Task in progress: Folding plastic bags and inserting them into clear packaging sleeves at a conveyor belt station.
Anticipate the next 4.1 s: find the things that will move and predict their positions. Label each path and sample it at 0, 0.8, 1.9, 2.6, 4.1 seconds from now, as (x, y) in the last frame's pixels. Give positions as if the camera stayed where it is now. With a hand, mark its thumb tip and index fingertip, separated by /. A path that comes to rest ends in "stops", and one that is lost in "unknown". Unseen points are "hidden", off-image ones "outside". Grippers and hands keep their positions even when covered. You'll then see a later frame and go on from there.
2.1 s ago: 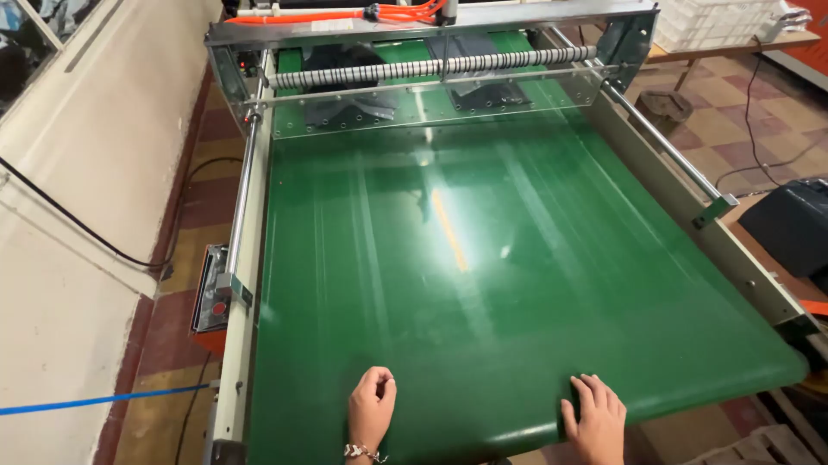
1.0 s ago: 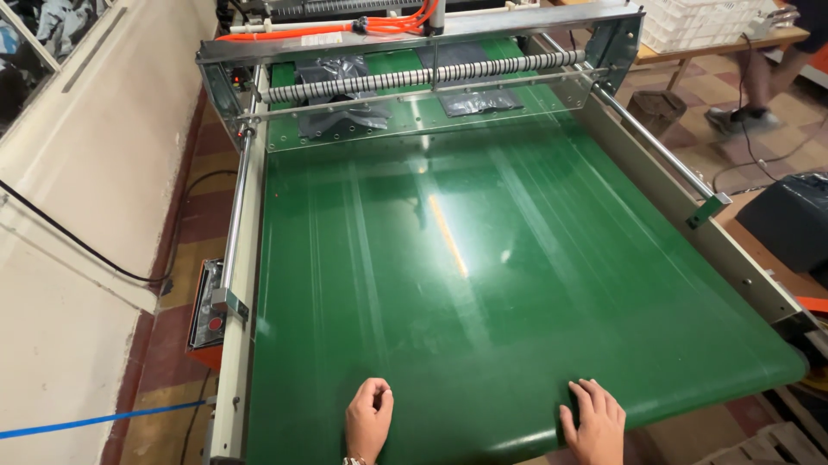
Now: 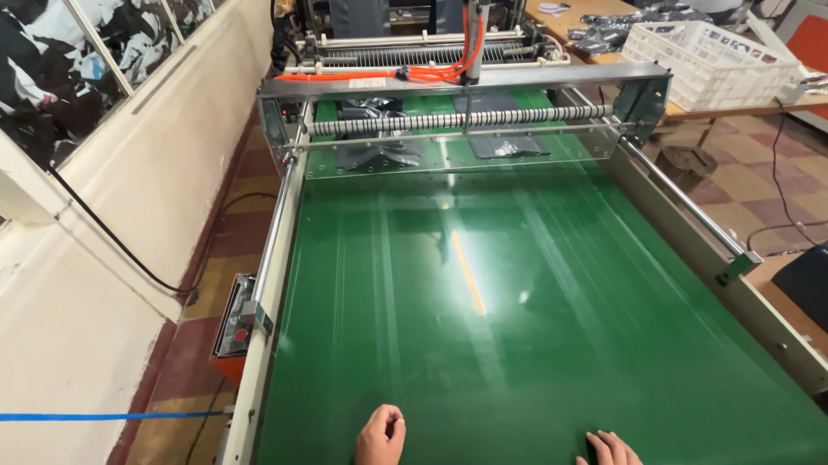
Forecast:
left hand: (397, 420)/(399, 420) (398, 419)/(400, 419) (401, 418)/(401, 419) (406, 402)/(402, 401) (440, 347)/(433, 337)
right hand: (577, 449)/(590, 429) (575, 447)/(590, 426) (573, 448)/(588, 427) (570, 436)/(586, 412) (517, 376)/(517, 354)

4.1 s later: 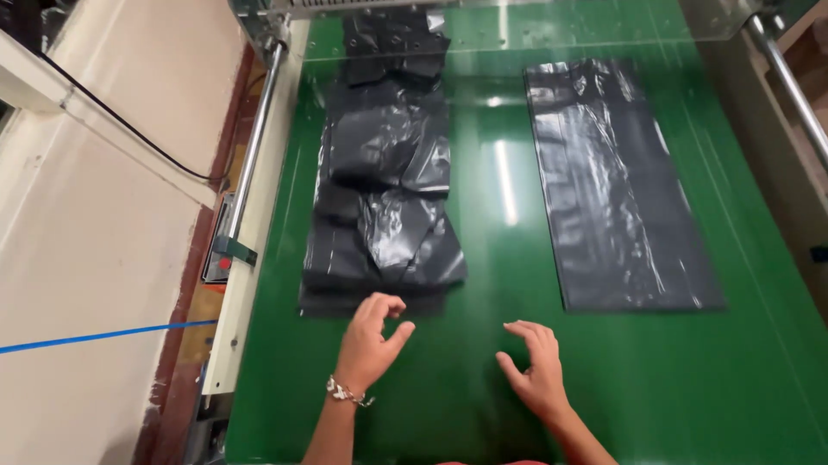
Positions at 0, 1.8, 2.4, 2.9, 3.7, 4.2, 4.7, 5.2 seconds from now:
bunch of loose black plastic bags: (395, 65) (413, 77) (425, 165) (437, 146) (443, 145) (465, 186) (497, 201) (482, 213)
stack of black plastic bags: (382, 213) (382, 213) (382, 213) (382, 213) (382, 213) (382, 213) (382, 213) (379, 296)
left hand: (408, 324)/(402, 311) (417, 134)/(423, 127) (442, 92)/(446, 85) (444, 81)/(447, 81) (492, 235)/(492, 218) (421, 267)/(417, 254) (366, 378)/(348, 362) (326, 334)/(298, 323)
right hand: (500, 355)/(506, 330) (547, 240)/(540, 234) (438, 230)/(430, 215) (447, 206)/(438, 205) (487, 186)/(490, 175) (517, 224)/(527, 214) (589, 225)/(616, 196) (412, 398)/(377, 359)

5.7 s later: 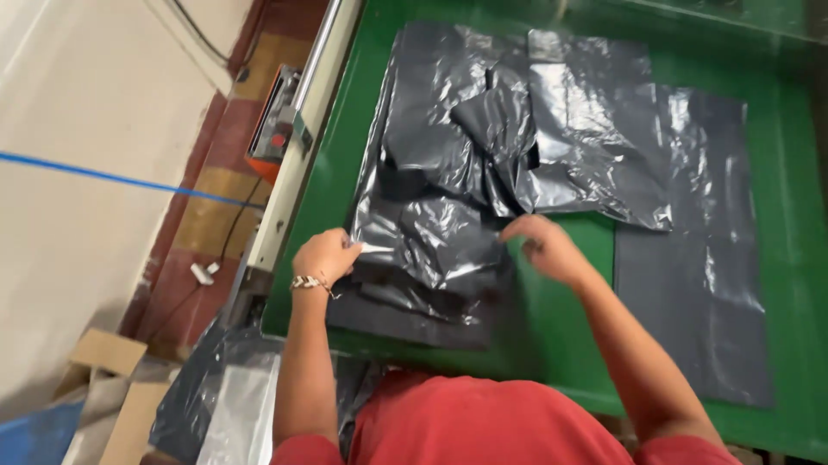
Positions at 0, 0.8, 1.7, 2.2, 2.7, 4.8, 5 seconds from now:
bunch of loose black plastic bags: (563, 142) (563, 129) (543, 152) (540, 189) (590, 210) hidden outside
stack of black plastic bags: (427, 213) (406, 181) stops
left hand: (362, 246)/(350, 252) (519, 104)/(511, 87) (427, 235)/(448, 234) (463, 281)/(470, 290) (541, 259)/(564, 265) (440, 134)/(415, 137) (505, 127)/(497, 127)
right hand: (530, 253)/(505, 237) (553, 194)/(548, 159) (626, 158)/(642, 147) (502, 272)/(507, 266) (554, 314)/(582, 302) unknown

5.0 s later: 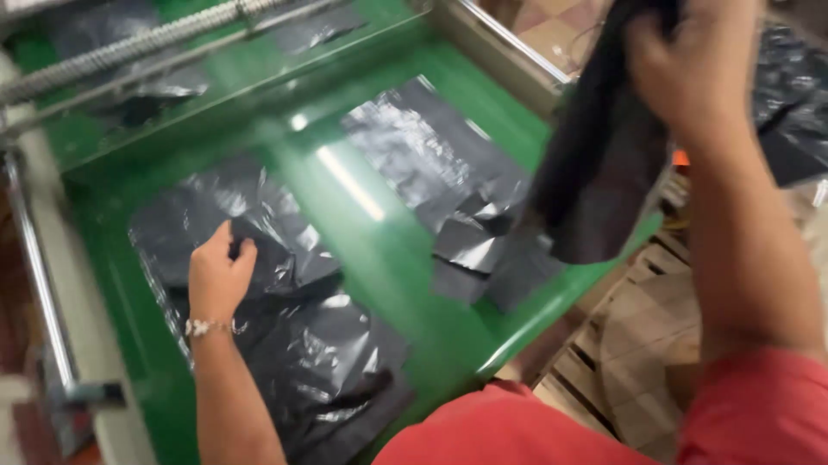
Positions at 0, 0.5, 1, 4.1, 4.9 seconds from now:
bunch of loose black plastic bags: (602, 149) (573, 127) (511, 241) (502, 162) (491, 164)
left hand: (247, 244)/(244, 248) outside (480, 211)/(461, 220) (209, 227)/(199, 206) (189, 221)/(195, 218)
right hand: (652, 14)/(664, 22) outside (474, 119)/(479, 108) (585, 243)/(572, 235) (516, 238)/(517, 242)

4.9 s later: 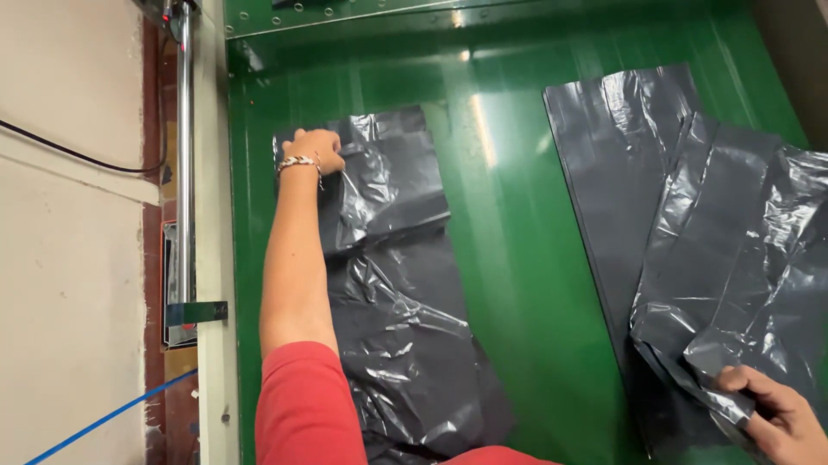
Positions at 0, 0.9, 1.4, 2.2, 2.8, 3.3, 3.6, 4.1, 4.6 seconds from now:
bunch of loose black plastic bags: (737, 265) (619, 362) (513, 400) (652, 371) (652, 371) (652, 371) (652, 371) (652, 371) (664, 384)
stack of black plastic bags: (382, 278) hidden hidden (367, 335) (370, 343) (366, 327) (367, 315) (372, 326) (381, 320)
right hand: (726, 397)/(724, 403) outside outside (447, 453)/(466, 395) (395, 378)/(398, 379) (405, 420)/(404, 426) outside outside (611, 270)/(601, 260)

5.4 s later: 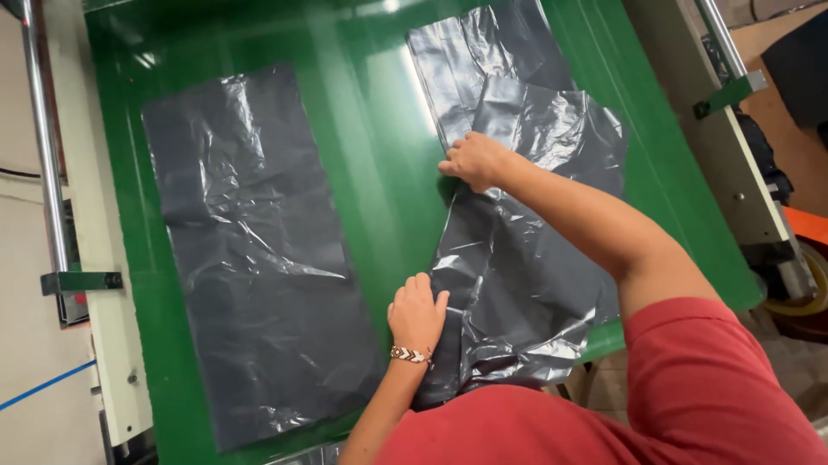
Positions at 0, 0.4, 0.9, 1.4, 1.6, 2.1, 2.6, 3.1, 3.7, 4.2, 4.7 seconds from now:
bunch of loose black plastic bags: (524, 245) (523, 238) (460, 276) (65, 353) (128, 330) (245, 272) (248, 269) (248, 280) (241, 280) (241, 280) (239, 290)
stack of black plastic bags: (252, 252) (252, 252) (252, 252) (252, 252) (252, 252) (252, 252) (252, 252) (252, 252) (252, 252) (252, 252) (240, 306)
left hand: (446, 296)/(427, 288) (445, 292)/(422, 269) (375, 319)/(372, 305) outside outside (352, 386)/(343, 373) (300, 325)/(260, 308) (158, 383)/(116, 395) (112, 305)/(65, 303) (105, 306)/(66, 308) (270, 385)/(255, 351)
right hand: (470, 180)/(449, 169) (472, 207)/(457, 200) (470, 160)/(462, 154) unknown

